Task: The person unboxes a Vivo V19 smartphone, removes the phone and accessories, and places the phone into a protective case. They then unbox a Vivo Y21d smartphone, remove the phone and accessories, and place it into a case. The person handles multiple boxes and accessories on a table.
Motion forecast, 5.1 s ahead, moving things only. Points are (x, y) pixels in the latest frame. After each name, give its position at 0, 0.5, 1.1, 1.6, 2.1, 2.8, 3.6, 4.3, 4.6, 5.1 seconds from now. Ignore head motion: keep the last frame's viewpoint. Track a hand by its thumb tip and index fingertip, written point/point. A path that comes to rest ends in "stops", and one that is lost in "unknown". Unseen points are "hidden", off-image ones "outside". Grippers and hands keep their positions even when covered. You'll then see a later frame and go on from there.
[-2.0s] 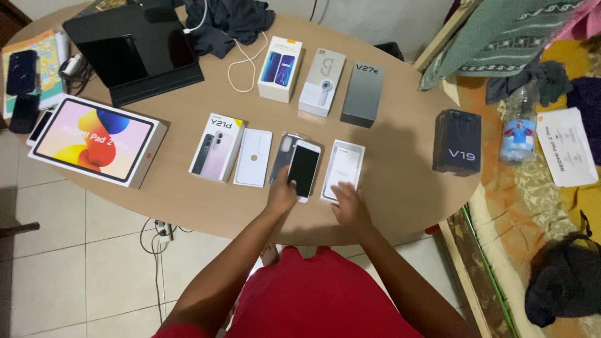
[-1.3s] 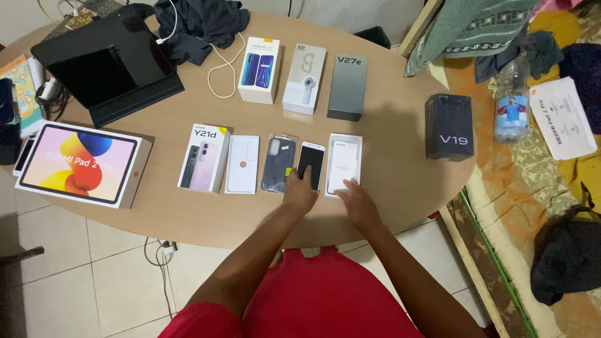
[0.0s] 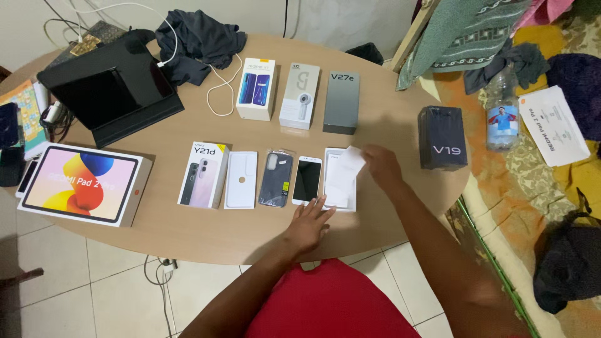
white vivo leaflet: (345, 173) (316, 147) (211, 176) (232, 225) (192, 220) (184, 215) (183, 224) stops
white vivo leaflet: hidden (337, 178) (337, 178) (337, 178) (337, 178) (337, 178) (337, 178) (337, 178) (336, 178) (326, 151)
left hand: (326, 227)/(333, 206) (302, 185)/(309, 190) (189, 193)/(178, 181) (223, 228)/(218, 215) (195, 230)/(187, 219) (200, 226)/(185, 212) (271, 220)/(274, 213) (323, 216)/(326, 200) (326, 216)/(330, 192) (308, 185)/(313, 179)
right hand: (361, 153)/(362, 154) (344, 106)/(339, 81) (290, 139)/(287, 100) (266, 239)/(259, 224) (236, 239)/(226, 225) (237, 235)/(225, 217) (307, 210)/(304, 197) (335, 187)/(338, 152) (341, 168)/(339, 156) (347, 118)/(347, 94)

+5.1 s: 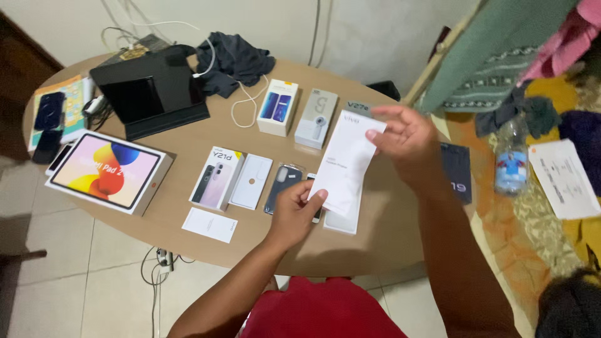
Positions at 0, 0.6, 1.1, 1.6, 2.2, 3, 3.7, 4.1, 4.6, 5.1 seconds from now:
white and gold smartphone: (314, 199) (314, 199) (314, 199) (314, 199) (314, 199) (316, 192) (308, 194) (316, 208) (311, 208) (304, 208)
navy phone case: (283, 186) (283, 186) (283, 186) (283, 186) (283, 186) (283, 186) (283, 186) (283, 186) (289, 179) (292, 164)
white vivo leaflet: (346, 162) (235, 178) (261, 221) (258, 222) (262, 221) (251, 233) stops
clear plastic case wrapper: (283, 185) (283, 185) (283, 185) (283, 185) (283, 185) (283, 185) (283, 185) (283, 185) (289, 178) (292, 162)
left hand: (324, 194)/(329, 189) (213, 197)/(204, 184) (246, 221)/(246, 211) (252, 233)/(252, 221) (255, 233)/(256, 217) (321, 215)/(302, 186) (301, 215)/(304, 201) (307, 229)/(306, 217) (297, 202)/(285, 182) (284, 173)/(300, 169)
right hand: (370, 134)/(372, 113) (294, 155)/(290, 123) (288, 232)/(288, 210) (282, 244)/(278, 230) (302, 251)/(299, 237) (331, 240)/(324, 228) (324, 230)/(329, 203) (323, 217)/(318, 211) (314, 212)/(319, 212) (305, 229)/(315, 203)

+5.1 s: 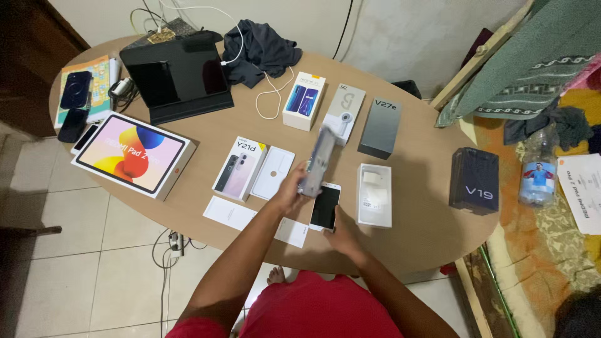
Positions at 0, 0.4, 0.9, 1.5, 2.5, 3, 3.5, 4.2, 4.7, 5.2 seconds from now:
white and gold smartphone: (325, 207) (312, 231) stops
navy phone case: (317, 161) (309, 142) (311, 148) (311, 146) (311, 155) (317, 161) (309, 163) (288, 153) (284, 143) (304, 144)
clear plastic case wrapper: (317, 160) (309, 139) (311, 144) (311, 145) (311, 154) (317, 160) (309, 162) (290, 157) (284, 141) (303, 140)
white foam insert: hidden (310, 142) (311, 147) (313, 145) (313, 152) (319, 158) (309, 162) (288, 151) (285, 143) (305, 143)
left hand: (309, 170)/(324, 167) (279, 150)/(327, 142) (284, 159)/(326, 147) (296, 149)/(317, 144) (297, 158)/(314, 155) (306, 158)/(324, 159) (288, 158)/(320, 157) (264, 152)/(299, 142) (283, 155)/(303, 131) (309, 156)/(315, 144)
right hand: (324, 227)/(335, 202) (340, 202)/(347, 180) (341, 176)/(341, 170) (324, 180)/(320, 157) (321, 184)/(322, 179) (331, 179)/(331, 178) (323, 189)/(321, 183) (322, 219)/(321, 208) (324, 191)/(317, 189) (331, 182)/(328, 180)

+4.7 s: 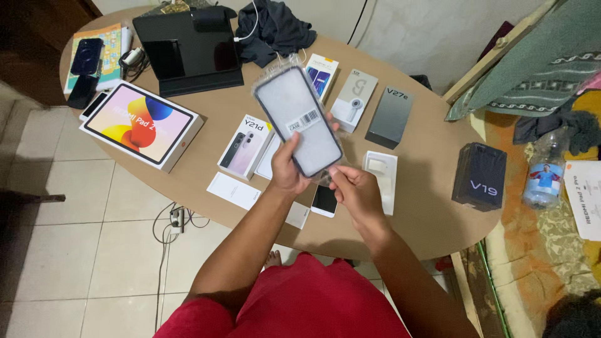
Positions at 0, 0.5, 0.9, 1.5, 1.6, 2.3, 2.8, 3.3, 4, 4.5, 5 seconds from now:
navy phone case: (298, 121) (316, 124) (324, 148) (334, 176) (344, 175) (355, 160) (341, 145) (335, 149) (322, 150) (348, 164) (346, 168)
clear plastic case wrapper: (297, 119) (315, 122) (321, 144) (275, 136) (266, 138) (295, 142) (350, 121) stops
white foam insert: (298, 121) (316, 124) (324, 148) (334, 176) (344, 175) hidden hidden hidden hidden (348, 164) (346, 168)
left hand: (296, 132)/(317, 110) (320, 137)/(326, 126) (288, 127)/(298, 123) (238, 121)/(248, 119) (225, 120)/(235, 118) (300, 142)/(287, 116) (308, 148)/(364, 140) (301, 154)/(352, 151) (287, 145)/(342, 148) (337, 173)/(338, 159) (322, 169)/(339, 158)
right hand: (333, 172)/(326, 170) (340, 164)/(337, 163) (345, 174)/(345, 176) (361, 194)/(360, 195) (369, 197)/(367, 197) (382, 191)/(392, 186) (348, 197)/(349, 199) (328, 207)/(337, 175) (366, 265)/(376, 256) (358, 177)/(370, 156) (346, 175)/(370, 133)

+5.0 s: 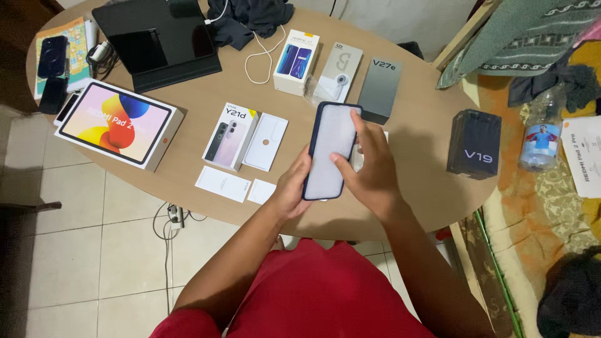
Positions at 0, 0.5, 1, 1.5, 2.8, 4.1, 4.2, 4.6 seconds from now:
navy phone case: (332, 151) (346, 145) (338, 152) (339, 152) (335, 169) (390, 168) (391, 168) (396, 138)
white foam insert: (332, 151) (336, 152) (341, 153) (339, 153) (333, 190) (284, 166) (292, 160) (303, 116)
left hand: (307, 154)/(325, 141) (344, 182)/(338, 150) (325, 157)/(339, 143) (307, 148)/(348, 148) (326, 185)/(328, 182) (275, 134)/(270, 113) (288, 130)/(284, 118) (347, 178)/(346, 170)
right hand: (333, 159)/(353, 112) (339, 177)/(355, 118) (334, 163)/(365, 115) (362, 144)/(363, 123) (358, 146)/(352, 146) (385, 126)/(359, 129) (389, 122)/(361, 124) (398, 99)/(350, 95)

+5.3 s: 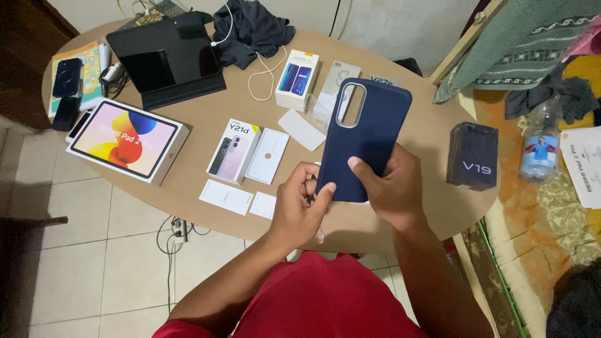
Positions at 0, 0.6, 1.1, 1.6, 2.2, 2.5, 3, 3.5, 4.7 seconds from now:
white and gold smartphone: (320, 191) (320, 191) (320, 191) (320, 191) (326, 185) (325, 182) (327, 178) (316, 180) (256, 157)
navy phone case: (362, 140) (353, 143) (351, 138) (315, 141) (385, 151) (388, 155) (383, 161) (385, 160) (406, 158)
left hand: (332, 186)/(327, 179) (326, 185)/(325, 183) (326, 181)/(306, 152) (301, 162)/(311, 164) (323, 201)/(307, 185) (338, 204)/(314, 175) (332, 202)/(304, 170) (301, 191)/(305, 187) (252, 171)/(316, 150)
right hand: (356, 163)/(359, 155) (367, 167)/(354, 150) (348, 155)/(346, 141) (338, 170)/(340, 153) (385, 154)/(382, 148) (389, 160)/(387, 151) (386, 165)/(384, 153) (391, 163)/(389, 148) (415, 153)/(389, 142)

